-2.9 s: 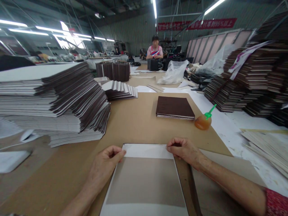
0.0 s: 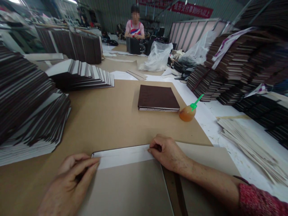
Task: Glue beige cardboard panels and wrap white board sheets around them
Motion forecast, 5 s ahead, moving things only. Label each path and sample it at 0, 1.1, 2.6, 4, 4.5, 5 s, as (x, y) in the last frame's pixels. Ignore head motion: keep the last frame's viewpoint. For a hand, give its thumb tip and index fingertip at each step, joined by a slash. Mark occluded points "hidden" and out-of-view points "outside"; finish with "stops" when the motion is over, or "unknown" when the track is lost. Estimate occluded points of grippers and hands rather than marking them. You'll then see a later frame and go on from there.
white paper strip: (125, 158) (127, 162) (127, 162) (127, 162) (120, 167) (146, 78)
white board with glued beige panel: (126, 191) (126, 191) (126, 191) (126, 195) (126, 193) (149, 112)
left hand: (95, 166)/(97, 159) (102, 175)/(96, 165) (107, 178)/(103, 163) unknown
right hand: (152, 149)/(152, 151) (173, 144)/(160, 127) (171, 160)/(156, 140) (168, 197)/(160, 160) (172, 195)/(161, 164) (200, 102)/(190, 87)

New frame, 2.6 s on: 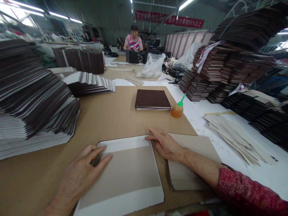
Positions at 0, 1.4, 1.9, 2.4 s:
white paper strip: (126, 145) (126, 145) (119, 146) (136, 83)
white board with glued beige panel: (124, 173) (124, 169) (123, 163) (137, 104)
right hand: (159, 144)/(147, 128) (154, 166)/(149, 143) (156, 162)/(149, 143) (172, 96)/(165, 87)

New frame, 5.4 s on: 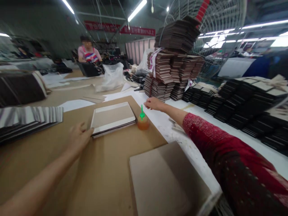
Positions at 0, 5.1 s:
stack of beige cardboard sheets: (166, 183) (155, 206)
right hand: (143, 105)/(145, 108) (194, 166)/(180, 133)

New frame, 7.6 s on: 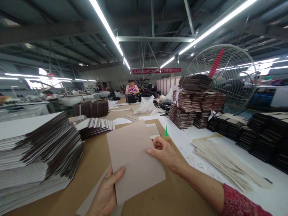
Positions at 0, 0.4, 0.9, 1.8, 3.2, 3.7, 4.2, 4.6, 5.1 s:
stack of beige cardboard sheets: (135, 160) (135, 159) (134, 154) (124, 156) (126, 149) (124, 153) (116, 150) (112, 145) (151, 165)
left hand: (125, 166)/(122, 156) (125, 167)/(121, 156) (128, 163)/(122, 154) (112, 158)/(111, 158) (117, 163)/(115, 156) (108, 170)/(118, 164) (105, 161)/(118, 154) (105, 153)/(118, 145) (135, 165)/(131, 153)
right hand: (148, 150)/(154, 148) (149, 148)/(154, 148) (152, 146)/(151, 144) (180, 123)/(183, 121) (110, 166)/(109, 157) (101, 181)/(99, 175) unknown

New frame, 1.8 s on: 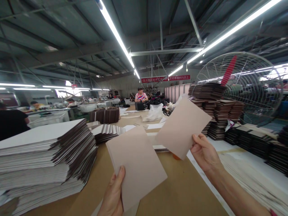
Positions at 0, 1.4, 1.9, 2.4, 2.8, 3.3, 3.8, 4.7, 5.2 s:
stack of beige cardboard sheets: (136, 165) (138, 159) (137, 162) (129, 159) (127, 153) (165, 179) (171, 180) (189, 199) (194, 200)
left hand: (124, 167)/(121, 166) (128, 172)/(126, 165) (120, 179)/(129, 173) (117, 169)/(129, 163) (118, 161)/(129, 154) (146, 176)/(141, 163) (152, 177)/(152, 171) (172, 204)/(167, 190) (175, 213)/(170, 194)
right hand: (193, 135)/(195, 132) (123, 175)/(121, 165) (115, 190)/(112, 183) unknown

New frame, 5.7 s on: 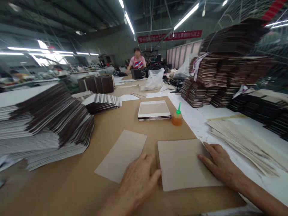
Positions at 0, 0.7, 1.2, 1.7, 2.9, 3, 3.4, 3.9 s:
thin bunch of beige cardboard sheets: (123, 156) (124, 158) (149, 133) (189, 152) (187, 162) stops
left hand: (155, 167)/(153, 154) (121, 151)/(114, 142) (150, 149)/(145, 143) (178, 197)/(178, 190) (164, 188)/(164, 161) (164, 188)/(164, 161) (173, 186)/(171, 163) (177, 187)/(179, 171)
right hand: (202, 153)/(203, 144) (203, 154)/(199, 145) (187, 155)/(178, 145) (215, 143)/(213, 146) (210, 159)/(207, 153) (209, 159)/(206, 154) (217, 145)/(217, 149) (182, 125)/(185, 117)

